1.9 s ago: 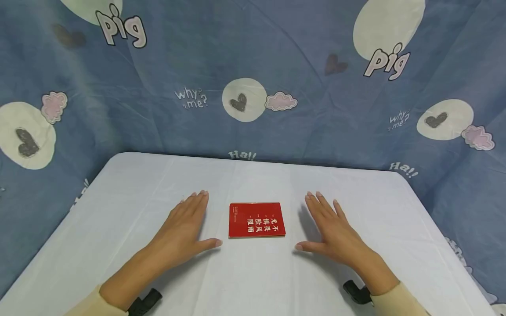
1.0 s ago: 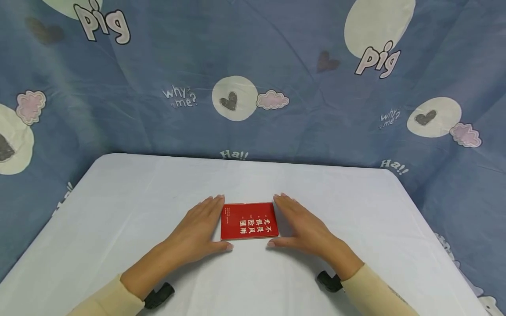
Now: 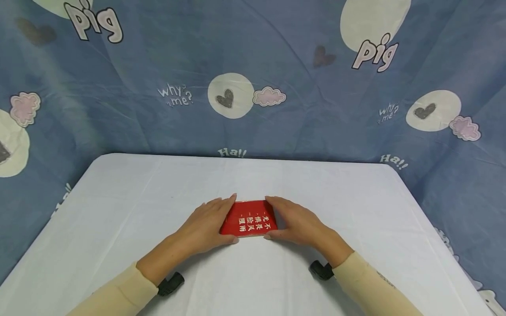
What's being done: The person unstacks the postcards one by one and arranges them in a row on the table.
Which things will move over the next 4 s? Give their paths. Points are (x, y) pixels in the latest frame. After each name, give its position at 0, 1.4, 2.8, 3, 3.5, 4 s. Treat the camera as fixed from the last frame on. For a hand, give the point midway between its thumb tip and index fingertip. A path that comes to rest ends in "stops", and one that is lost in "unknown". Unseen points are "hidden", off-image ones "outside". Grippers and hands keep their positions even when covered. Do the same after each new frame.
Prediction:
red postcard with two rows of bold white characters (不畏风雨): (249, 219) (243, 207) (228, 191) (225, 189) (223, 184) (225, 177)
left hand: (229, 218) (222, 206) (208, 191) (206, 189) (205, 183) (207, 176)
right hand: (259, 218) (253, 206) (238, 193) (235, 190) (233, 186) (234, 180)

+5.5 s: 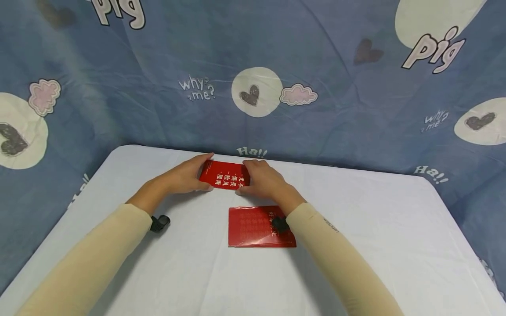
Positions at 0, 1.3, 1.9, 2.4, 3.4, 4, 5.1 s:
red postcard with faint grid pattern and one line of characters: (261, 226) (260, 226) (260, 225) (260, 226) (264, 216) (281, 184) (283, 179)
left hand: (206, 170) (241, 222) (241, 224) (241, 224) (246, 214) (263, 183) (268, 178)
right hand: (233, 179) (265, 223) (267, 226) (267, 226) (273, 216) (286, 186) (288, 181)

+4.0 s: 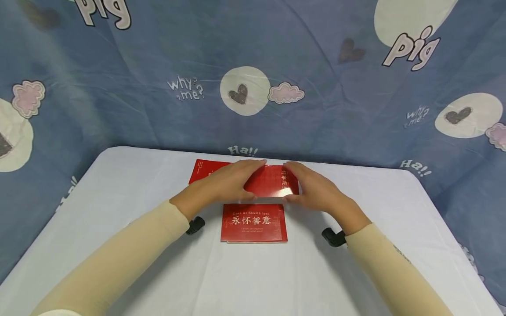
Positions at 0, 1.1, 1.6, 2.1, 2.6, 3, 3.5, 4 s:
right hand: (276, 182) (279, 178) (279, 179) (284, 177) (286, 179) (286, 177) (286, 174) (272, 185)

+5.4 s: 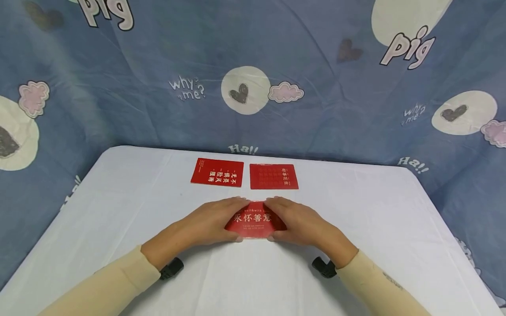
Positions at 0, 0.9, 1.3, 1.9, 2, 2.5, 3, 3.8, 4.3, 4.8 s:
red postcard with four large characters (永怀善意): (255, 219) (255, 219) (255, 220) (256, 219) (256, 219) (257, 219) (262, 213) (283, 201) (295, 197) (307, 190)
left hand: (237, 220) (237, 220) (238, 220) (237, 221) (237, 221) (240, 220) (249, 214) (269, 202) (280, 197) (291, 190)
right hand: (259, 220) (260, 219) (259, 220) (259, 219) (259, 219) (260, 219) (269, 213) (289, 203) (297, 198) (309, 190)

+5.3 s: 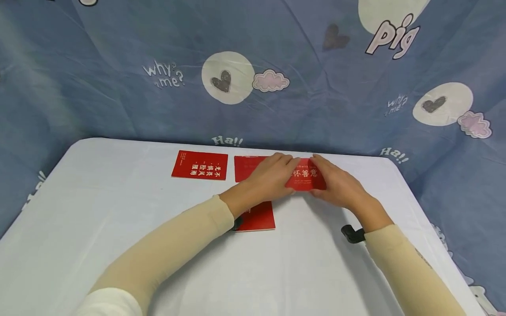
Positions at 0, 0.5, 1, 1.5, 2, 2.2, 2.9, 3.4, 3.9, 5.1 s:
red postcard with two lines of white characters (当下如水 未来如诗): (255, 217) (255, 217) (255, 217) (255, 217) (255, 217) (255, 217) (255, 217) (255, 217) (251, 209) (242, 212)
left hand: (288, 174) (295, 171) (295, 169) (295, 166) (296, 164) (294, 160) (264, 174) (243, 207) (223, 212) (223, 215)
right hand: (303, 174) (306, 170) (305, 168) (303, 168) (305, 166) (303, 163) (268, 181) (251, 208) (251, 212) (250, 213)

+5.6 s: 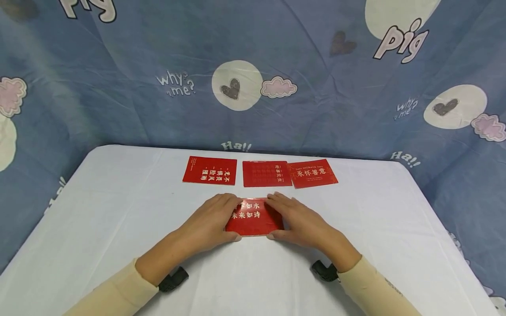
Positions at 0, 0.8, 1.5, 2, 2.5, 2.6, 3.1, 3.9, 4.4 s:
red postcard with two lines of white characters (当下如水 未来如诗): (254, 217) (238, 206) (207, 202) (195, 203) (191, 203) stops
left hand: (234, 219) (219, 206) (188, 204) (178, 204) (174, 205) (174, 205) (176, 206) (189, 205) (225, 215)
right hand: (260, 218) (249, 207) (217, 204) (205, 208) (201, 209) (201, 209) (202, 210) (227, 203) (251, 218)

